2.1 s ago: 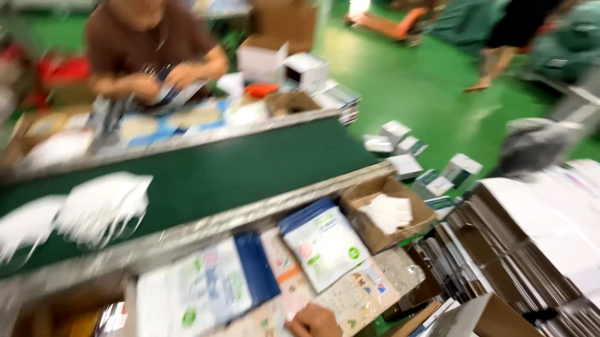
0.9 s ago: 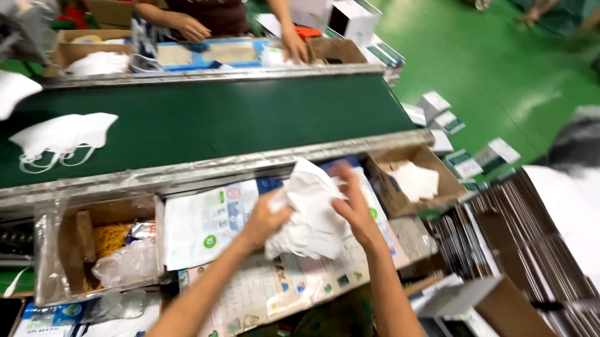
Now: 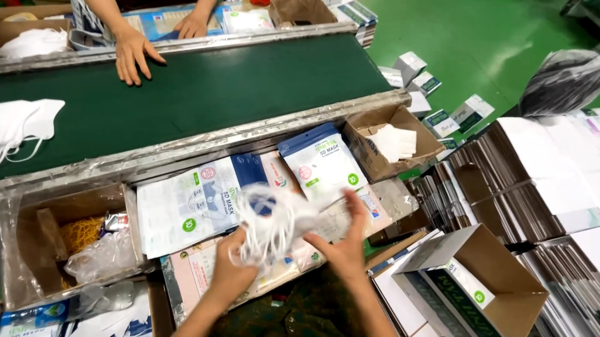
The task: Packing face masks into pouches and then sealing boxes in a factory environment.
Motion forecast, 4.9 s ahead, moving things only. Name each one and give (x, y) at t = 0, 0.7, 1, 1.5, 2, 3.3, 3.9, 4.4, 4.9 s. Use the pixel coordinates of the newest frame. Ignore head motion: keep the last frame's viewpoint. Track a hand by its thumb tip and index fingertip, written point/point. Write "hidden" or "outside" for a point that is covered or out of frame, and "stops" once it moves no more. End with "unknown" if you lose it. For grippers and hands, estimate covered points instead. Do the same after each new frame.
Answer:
bunch of white face masks: (272, 223) (296, 230) (308, 265) (320, 210) (323, 213) (327, 228) hidden hidden hidden
blue and white mask pouch: (202, 201) (202, 201) (202, 201) (202, 201) (209, 201) (325, 228) (323, 243) (320, 162) hidden
left hand: (271, 247)/(271, 225) (300, 255)/(281, 211) (307, 268)/(318, 244) (247, 177)/(239, 175) (252, 177)/(240, 176) (316, 244)/(311, 211) (327, 243)/(325, 239) (297, 146)/(279, 148) (318, 196)/(298, 165)
right hand: (308, 231)/(343, 193) (294, 252)/(299, 216) (296, 259)/(306, 210) (308, 225)/(315, 210) (309, 230)/(318, 210) (328, 254)/(334, 243) (336, 247)/(341, 240) (334, 165)/(353, 143) (334, 201)/(352, 156)

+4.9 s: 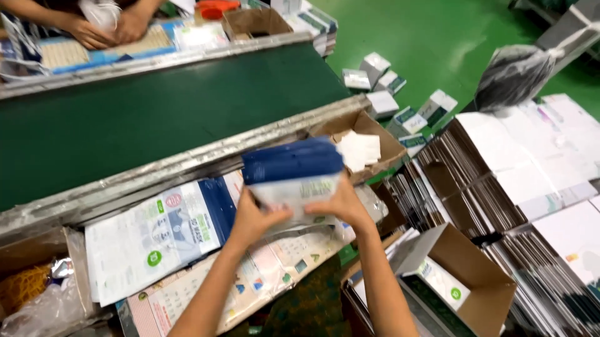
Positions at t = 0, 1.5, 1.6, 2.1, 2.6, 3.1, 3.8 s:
stack of filled mask pouches: (294, 183) (470, 291) (454, 287) (454, 289) hidden hidden hidden
white printed cardboard box: (450, 279) (473, 289) (467, 282) (470, 283) (443, 278) (444, 283) (424, 289)
orange tape dispenser: hidden hidden (504, 330) (504, 330) (504, 330) (479, 318) (477, 300)
left hand: (288, 212)/(264, 180) (417, 281)/(425, 283) (418, 285)/(423, 284) (442, 282)/(434, 258) (426, 286)/(406, 236) (429, 270)/(409, 240) (433, 260)/(431, 247)
right hand: (305, 215)/(320, 164) (461, 292)/(459, 269) (445, 288)/(435, 277) (505, 309)/(493, 315) (484, 270)/(497, 261) (470, 332)/(478, 325) outside/(490, 323)

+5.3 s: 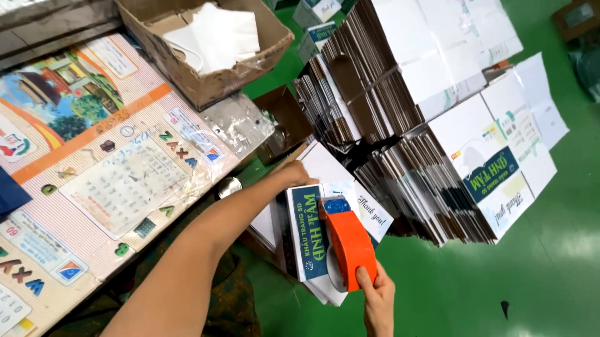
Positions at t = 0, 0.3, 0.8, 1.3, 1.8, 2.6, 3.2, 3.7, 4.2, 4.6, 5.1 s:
white printed cardboard box: (323, 229) (321, 222) (325, 215) (323, 216) (314, 216) hidden hidden outside stops
orange tape dispenser: (348, 243) (346, 236) (354, 252) (345, 323) outside (391, 323) outside (378, 255) (432, 306) stops
white printed cardboard box: (352, 201) (352, 201) (352, 201) (352, 201) (352, 201) (352, 201) (344, 242) (353, 228) (368, 242) (371, 238) (352, 216)
left hand: (316, 181)/(302, 166) (314, 170)/(302, 159) (313, 186)/(314, 174) (351, 263)/(360, 215) (314, 253)/(340, 225) (397, 87)/(409, 75) (311, 249)/(334, 243) (350, 216)/(341, 206) (362, 248)/(355, 225) (363, 225)/(361, 210) (341, 213)/(332, 191)
right hand: (361, 270)/(359, 255) (359, 259)/(358, 244) (366, 276)/(363, 260) (345, 328)/(352, 313) outside/(339, 322) (371, 332)/(381, 316) (378, 328)/(394, 328) (337, 252)/(358, 243) (420, 212)/(445, 208) (423, 227)/(451, 215) (349, 235)/(388, 195)

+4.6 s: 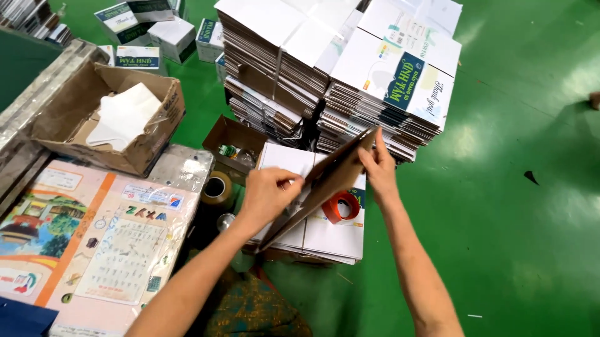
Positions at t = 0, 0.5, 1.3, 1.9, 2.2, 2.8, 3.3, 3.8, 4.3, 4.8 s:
orange tape dispenser: (341, 206) (341, 206) (341, 206) (341, 206) (346, 202) (299, 139) (296, 145) (301, 144) (345, 160) (380, 182)
white printed cardboard box: (317, 187) (298, 182) (304, 173) (301, 174) (299, 175) (299, 185) (302, 185) (303, 181) (301, 174) (308, 173)
left hand: (300, 183)/(296, 173) (297, 185)/(281, 173) (296, 181)/(251, 133) (283, 154)/(247, 128) (283, 154)/(261, 132) (278, 155)/(277, 143) (243, 140)/(269, 151) (266, 156)/(267, 150) (266, 170)/(261, 153) (276, 178)/(297, 157)
right hand: (362, 152)/(380, 129) (306, 196)/(318, 148) (341, 128)/(352, 110) (355, 185)/(355, 175) (331, 218)/(337, 215) (343, 153)/(332, 147) (324, 148)/(316, 150) (325, 147)/(317, 148) (380, 164)/(373, 166) (377, 190)/(379, 186)

